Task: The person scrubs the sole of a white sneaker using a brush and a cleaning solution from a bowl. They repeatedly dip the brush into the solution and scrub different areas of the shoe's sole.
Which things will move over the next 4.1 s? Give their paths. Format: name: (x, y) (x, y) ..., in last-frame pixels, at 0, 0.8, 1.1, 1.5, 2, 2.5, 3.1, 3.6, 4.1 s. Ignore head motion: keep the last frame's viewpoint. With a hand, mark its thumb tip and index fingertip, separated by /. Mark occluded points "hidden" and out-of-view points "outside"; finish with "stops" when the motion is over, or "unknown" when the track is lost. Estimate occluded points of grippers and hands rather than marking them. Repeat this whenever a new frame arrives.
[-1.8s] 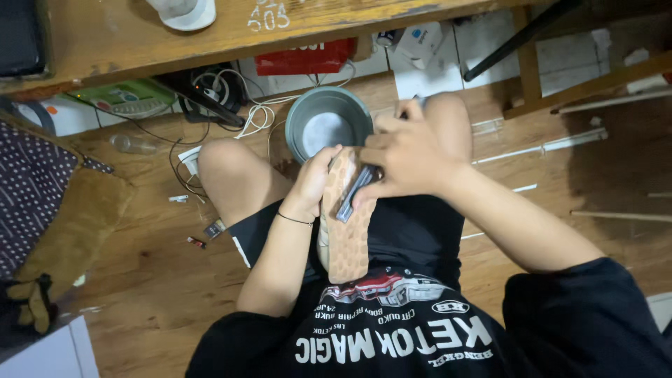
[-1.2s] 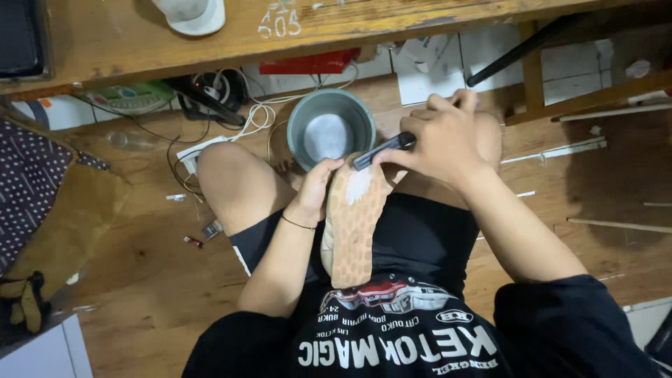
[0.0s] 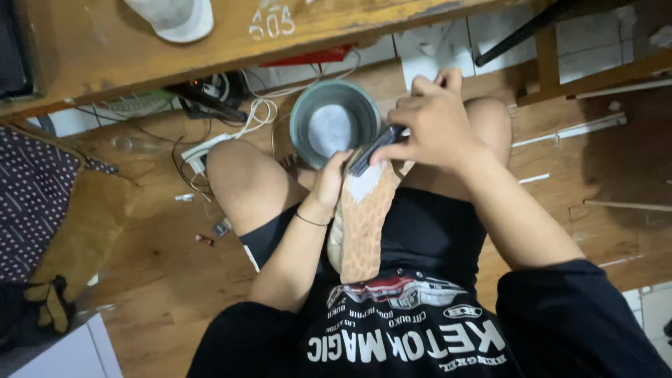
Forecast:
long black brush with white bristles: (393, 133) (381, 177) (404, 147) (386, 163) (400, 157) (396, 152) (404, 156) (410, 151) (411, 135)
left hand: (357, 144)/(361, 154) (360, 138)/(369, 149) (365, 135)/(377, 141) (344, 145)/(366, 137) (338, 147)/(359, 133) (335, 146)/(357, 131) (335, 141)/(357, 130) (339, 145)/(362, 135) (331, 140)/(355, 131)
right hand: (367, 161)/(394, 128) (358, 205)/(380, 172) (371, 172)/(397, 146) (368, 175)/(391, 157) (373, 173)/(399, 148) (374, 169)/(400, 141) (382, 181)/(402, 151) (393, 178)/(415, 144) (391, 157)/(421, 125)

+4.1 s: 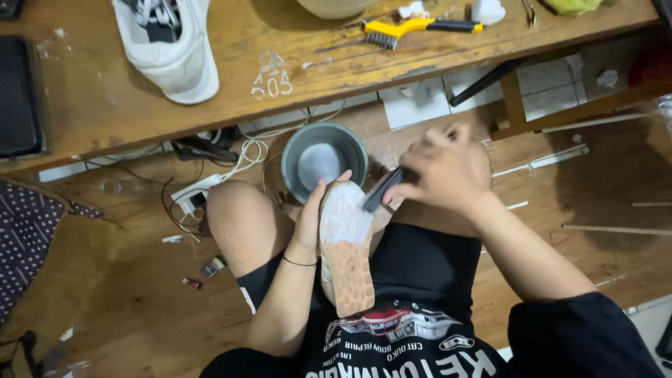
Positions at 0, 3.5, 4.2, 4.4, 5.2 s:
white sneaker with tan sole: (346, 247) (357, 241) (359, 249) (360, 249) (364, 248)
long black brush with white bristles: (399, 175) (426, 141) (389, 207) (380, 213) (391, 171)
left hand: (323, 180)/(346, 170) (346, 180)/(360, 176) (344, 183)/(366, 174) (346, 182)/(369, 175) (352, 180)/(367, 179)
right hand: (382, 196)/(407, 165) (416, 173)/(417, 153) (388, 208)/(400, 200) (390, 202)/(391, 197) (377, 199)/(380, 182)

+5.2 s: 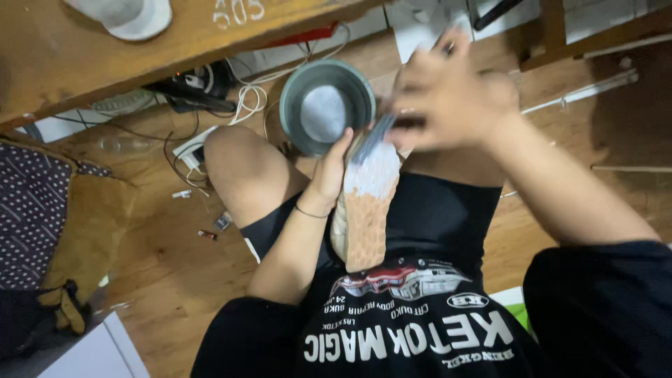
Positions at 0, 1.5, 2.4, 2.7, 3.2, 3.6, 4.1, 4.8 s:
white sneaker with tan sole: (366, 202) (357, 200) (357, 205) (363, 202) (378, 206) (369, 209) (352, 215) (340, 210)
long black brush with white bristles: (393, 113) (389, 168) (396, 176) (405, 166) (446, 158) (443, 181) (475, 169) (462, 184)
left hand: (350, 126)/(368, 124) (341, 128)/(367, 119) (341, 130)/(368, 118) (337, 146)/(370, 116) (364, 226)/(381, 161) (389, 251)/(402, 173) (411, 264)/(420, 191) (420, 266)/(420, 192)
right hand: (376, 148)/(380, 127) (384, 171)/(400, 154) (395, 178)/(411, 163) (404, 177)/(414, 158) (434, 191)/(448, 150) (438, 204)/(453, 161) (452, 210)/(467, 170) (454, 220)/(459, 173)

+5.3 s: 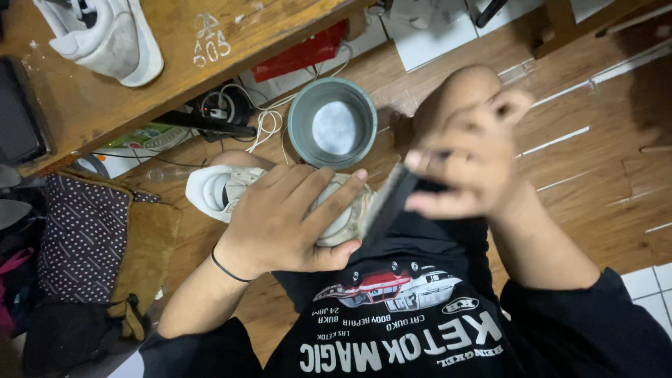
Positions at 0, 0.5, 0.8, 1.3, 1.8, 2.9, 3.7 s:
white sneaker with tan sole: (284, 202) (287, 201) (291, 199) (290, 195) (284, 194) (327, 183) (330, 167)
long black brush with white bristles: (412, 172) (425, 157) (409, 190) (421, 163) (428, 160) (413, 105) (336, 127)
left hand: (363, 244)/(362, 178) (364, 242)/(363, 177) (361, 240)/(364, 173) (358, 235)/(357, 164) (356, 227)/(354, 154) (316, 168)/(359, 131) (307, 96)/(336, 91)
right hand: (408, 200)/(415, 156) (405, 200)/(417, 161) (407, 205)/(418, 163) (405, 189)/(421, 158) (410, 179)/(428, 151) (388, 159)/(426, 125) (323, 138)/(337, 123)

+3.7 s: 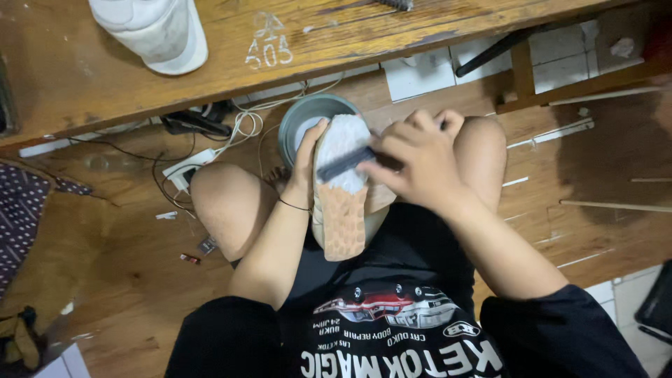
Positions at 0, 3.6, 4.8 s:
white sneaker with tan sole: (342, 189) (341, 173) (333, 183)
left hand: (334, 114)/(359, 114) (339, 98)/(363, 105) (333, 116)/(344, 126)

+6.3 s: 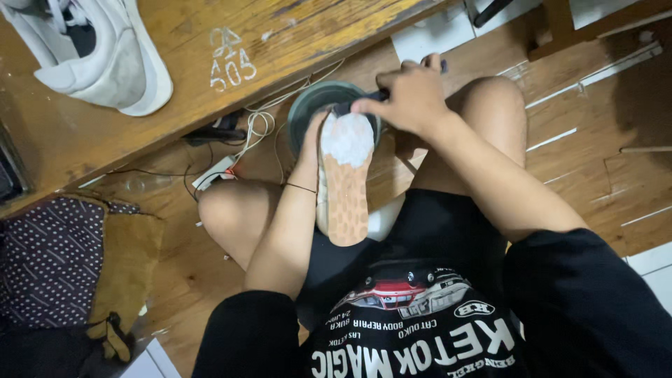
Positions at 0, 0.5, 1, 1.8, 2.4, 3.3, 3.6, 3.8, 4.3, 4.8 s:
white sneaker with tan sole: (344, 176) (347, 180) (344, 169) (341, 165) (346, 173) (340, 153) (354, 151) (350, 150) (339, 146) (338, 142)
small black brush with dark bristles: (380, 97) (384, 102) (382, 108) (375, 125) (398, 99) (382, 133) (388, 125) (381, 135) (371, 151) (367, 149)
left hand: (339, 108)/(349, 115) (340, 98)/(351, 104) (330, 93)/(340, 97) (331, 94)/(346, 98) (334, 91)/(350, 95) (313, 143)/(321, 105) (333, 151)/(328, 99) (321, 151)/(327, 105) (307, 161)/(318, 115) (308, 152)/(322, 112)
right hand: (347, 118)/(379, 104) (359, 121)/(382, 103) (359, 122)/(380, 100) (358, 145)/(379, 118) (368, 132)/(397, 105) (359, 147)/(377, 131) (371, 129)/(387, 129) (362, 141)/(380, 135) (355, 152)/(373, 140) (354, 158)/(369, 146)

